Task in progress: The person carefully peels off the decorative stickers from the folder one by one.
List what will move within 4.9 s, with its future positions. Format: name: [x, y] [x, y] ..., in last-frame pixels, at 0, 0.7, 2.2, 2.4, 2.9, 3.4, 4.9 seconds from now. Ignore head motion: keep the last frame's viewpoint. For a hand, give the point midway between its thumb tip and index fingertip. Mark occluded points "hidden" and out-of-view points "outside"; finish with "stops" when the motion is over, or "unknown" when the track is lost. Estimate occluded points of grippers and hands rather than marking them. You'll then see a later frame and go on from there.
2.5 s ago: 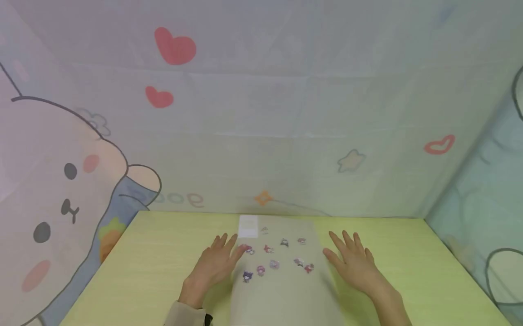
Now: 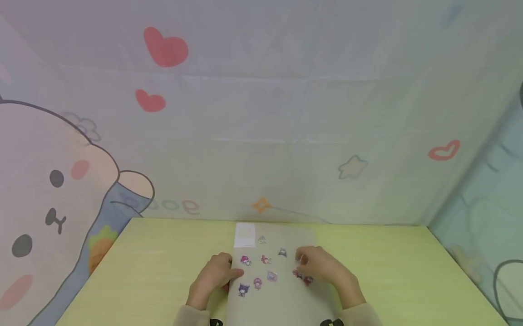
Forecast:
purple and white cartoon sticker: [297, 274] [298, 274] [310, 259] [309, 260] [324, 256] [334, 250] hidden
right hand: [300, 257] [301, 264] [316, 247] [315, 249] [327, 245] [337, 240] [334, 238]

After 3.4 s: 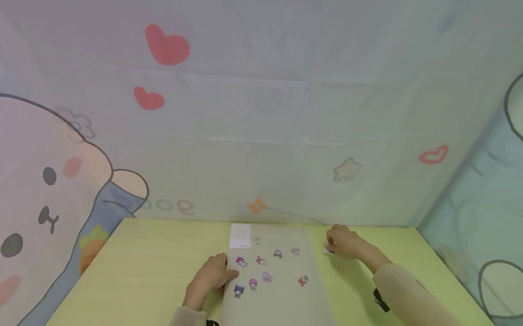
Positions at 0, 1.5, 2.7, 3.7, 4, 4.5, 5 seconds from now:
pale blue and white cartoon sticker: [257, 241] [257, 241] [257, 241] [258, 241] [258, 241] [259, 241] [270, 251]
right hand: [331, 240] [328, 238] [272, 229] [265, 231] [266, 231] [268, 230] [278, 238]

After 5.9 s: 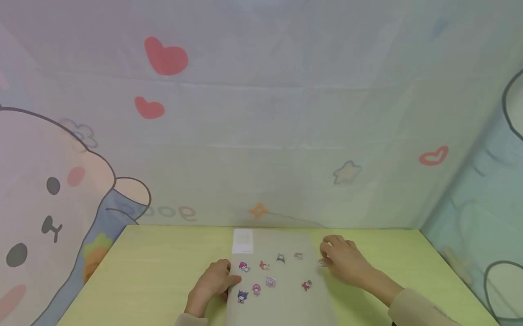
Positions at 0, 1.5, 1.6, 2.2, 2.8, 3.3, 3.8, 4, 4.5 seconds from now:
pale blue and white cartoon sticker: [323, 263] [352, 256] [352, 255] hidden hidden [352, 255] stops
right hand: [327, 252] [353, 245] [353, 245] [350, 238] [320, 235] [304, 242] [299, 247] stops

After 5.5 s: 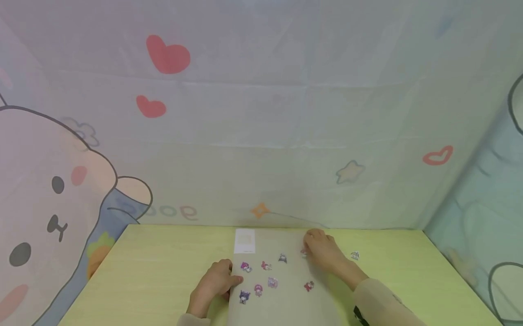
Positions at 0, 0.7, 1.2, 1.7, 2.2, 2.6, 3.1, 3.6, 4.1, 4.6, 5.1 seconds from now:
light pink and white cartoon sticker: [304, 253] [346, 260] [371, 263] [372, 258] stops
right hand: [311, 243] [349, 251] [370, 253] [371, 249] [373, 247] [370, 247] [370, 246] [348, 236] [321, 250] [312, 264] [315, 270]

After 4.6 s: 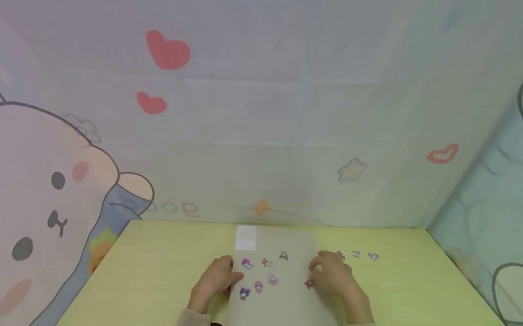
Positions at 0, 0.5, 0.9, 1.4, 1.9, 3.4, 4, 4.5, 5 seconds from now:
dark pink cartoon sticker: [309, 284] [309, 284] [309, 285] [310, 282] [311, 280] [348, 269] [346, 271] [347, 271] hidden
right hand: [313, 264] [316, 270] [316, 271] [316, 269] [318, 266] [354, 258] [349, 258] [347, 249] [326, 243]

